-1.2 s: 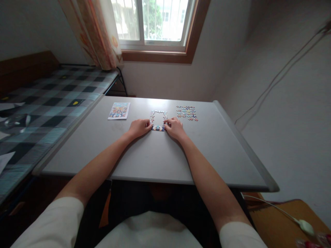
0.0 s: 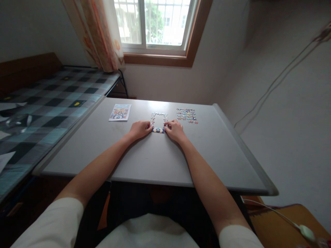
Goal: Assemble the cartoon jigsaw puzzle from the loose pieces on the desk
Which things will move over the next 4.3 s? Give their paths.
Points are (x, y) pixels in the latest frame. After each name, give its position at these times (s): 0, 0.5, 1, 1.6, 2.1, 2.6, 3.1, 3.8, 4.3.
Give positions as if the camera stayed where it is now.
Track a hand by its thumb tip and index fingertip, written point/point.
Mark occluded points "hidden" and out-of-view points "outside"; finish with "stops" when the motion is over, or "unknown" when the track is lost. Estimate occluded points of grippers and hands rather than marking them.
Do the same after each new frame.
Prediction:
small reddish jigsaw piece: (197, 123) (197, 123) (197, 123) (197, 123) (197, 123) (197, 123) (195, 122) (197, 115) (195, 117)
right hand: (165, 127)/(164, 125) (165, 127)/(163, 125) (166, 126)/(164, 124) (182, 120)/(179, 117) (201, 120)/(199, 116) (199, 123)/(200, 120) (193, 122)/(195, 119) (198, 117)/(196, 115) (197, 121)/(193, 117)

